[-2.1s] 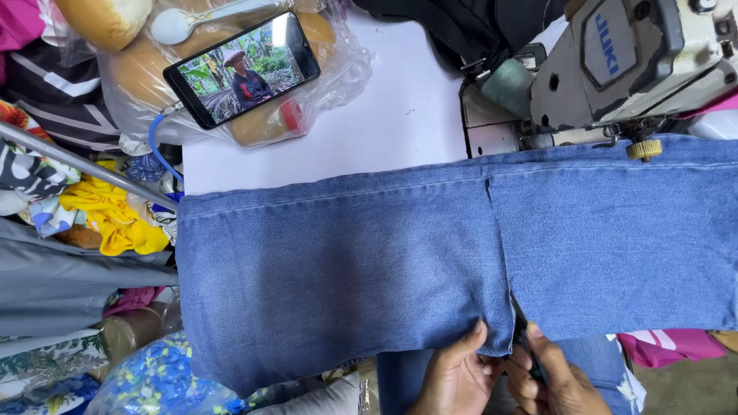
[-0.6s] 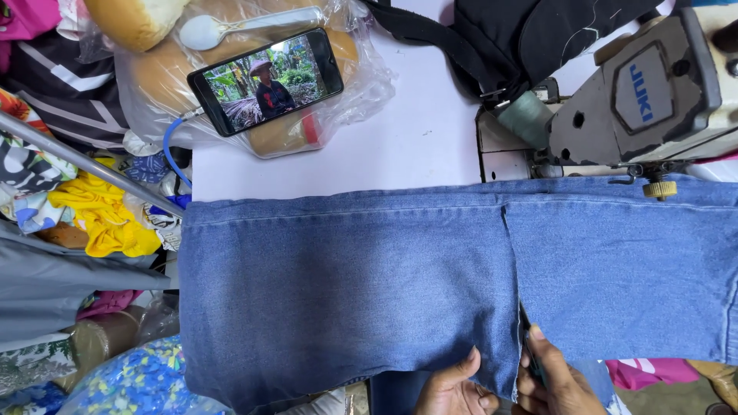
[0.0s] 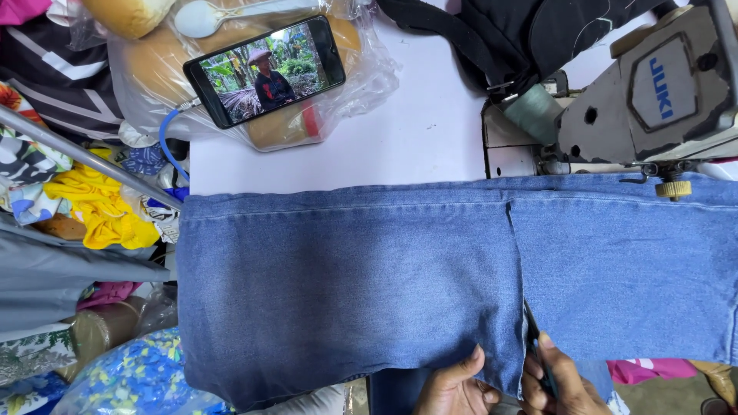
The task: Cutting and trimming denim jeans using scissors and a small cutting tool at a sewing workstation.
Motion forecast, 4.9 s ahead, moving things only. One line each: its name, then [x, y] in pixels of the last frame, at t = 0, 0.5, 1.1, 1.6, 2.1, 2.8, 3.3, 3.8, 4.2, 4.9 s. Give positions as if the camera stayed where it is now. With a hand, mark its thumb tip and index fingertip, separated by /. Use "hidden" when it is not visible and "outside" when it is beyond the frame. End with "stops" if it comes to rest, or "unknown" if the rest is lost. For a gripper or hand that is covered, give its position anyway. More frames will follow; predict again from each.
blue denim jeans: [479, 282] [480, 283] [477, 284] [470, 290] [471, 288] [486, 288] [463, 286] [486, 292] [494, 288] [497, 281]
small thread snips with teal handle: [535, 341] [535, 333] [531, 329] [524, 323] [529, 323] [602, 324] [577, 326] [552, 327] [530, 329] [515, 308]
left hand: [482, 348]/[504, 363] [479, 349]/[532, 357] [473, 351]/[527, 347] [468, 356]/[519, 347] outside/[525, 407] [536, 221]/[528, 208] [550, 226]/[537, 196] [533, 222]/[519, 215] [560, 216]/[534, 208] [573, 210]/[563, 187]
right hand: [547, 334]/[541, 377] [541, 322]/[538, 362] [539, 317]/[534, 361] [529, 313]/[523, 353] [536, 311]/[525, 344] [592, 322]/[595, 349] [720, 255]/[708, 247] unknown

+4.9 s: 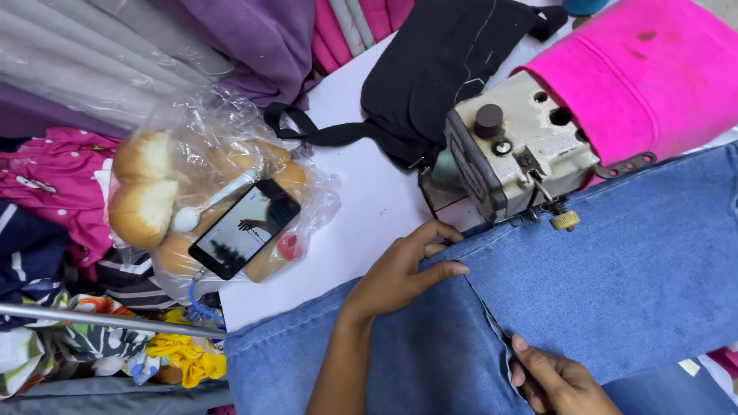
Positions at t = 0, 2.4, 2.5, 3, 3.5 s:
blue denim jeans: [455, 340] [447, 343] [448, 346] [445, 351] [445, 353]
small thread snips with teal handle: [511, 352] [516, 343] [515, 347] [502, 354] [495, 350]
left hand: [465, 270]/[465, 244] [438, 312]/[461, 253] [437, 314]/[462, 255] [442, 318]/[463, 259] [442, 320]/[463, 267]
right hand: [515, 340]/[515, 385] [520, 349]/[508, 358] [521, 352]/[509, 356] [507, 355]/[528, 402] [501, 349]/[511, 399]

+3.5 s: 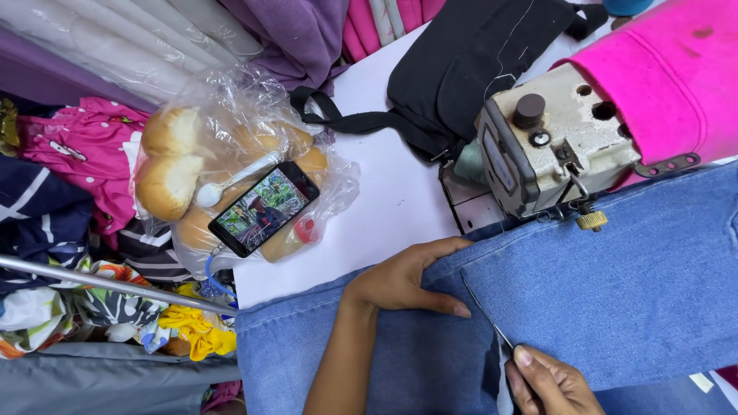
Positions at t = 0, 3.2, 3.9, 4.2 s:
blue denim jeans: [461, 348] [439, 365] [423, 366] [423, 372]
left hand: [465, 314]/[489, 263] [450, 334]/[477, 261] [442, 345]/[475, 265] [435, 342]/[469, 266]
right hand: [517, 350]/[524, 401] [507, 371]/[510, 365] [503, 344]/[508, 385] [501, 342]/[503, 388]

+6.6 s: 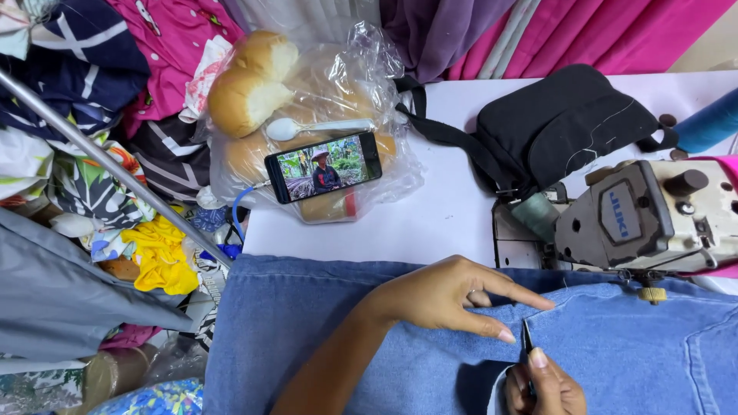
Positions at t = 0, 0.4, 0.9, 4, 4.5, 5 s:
blue denim jeans: [479, 363] [474, 362] [473, 365] [584, 339] [586, 347] [587, 355]
left hand: [511, 342]/[550, 308] [507, 336]/[544, 301] [508, 342]/[545, 306] [470, 291]/[505, 287] unknown

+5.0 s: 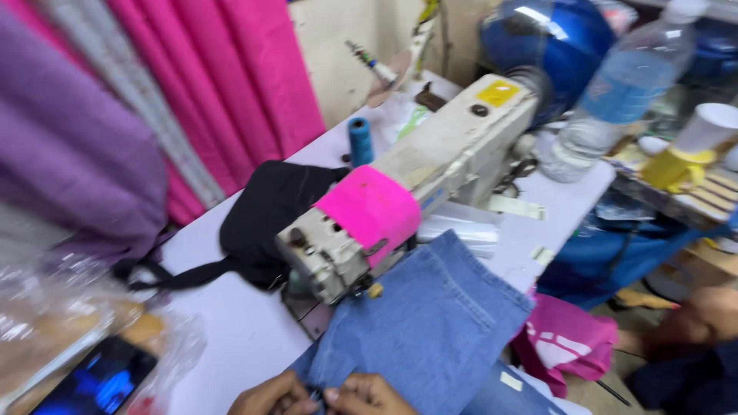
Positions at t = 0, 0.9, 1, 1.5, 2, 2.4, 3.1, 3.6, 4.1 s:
blue denim jeans: [392, 352] outside outside outside outside outside outside outside outside
small thread snips with teal handle: hidden [347, 408] [346, 408] [352, 395] [358, 409] [380, 389] [471, 321] [439, 386] outside
left hand: [316, 405]/[298, 414] [261, 389]/[262, 400] [259, 391]/[259, 402] [257, 396]/[276, 402] [273, 409]/[281, 364] [295, 404]/[304, 389] outside outside/[308, 402] outside/[305, 408]
right hand: [325, 390]/[332, 408] [342, 403]/outside [343, 403]/outside [354, 387]/outside [330, 406]/outside [369, 387]/[377, 401] [454, 330]/[451, 333] [420, 401]/[429, 409] outside

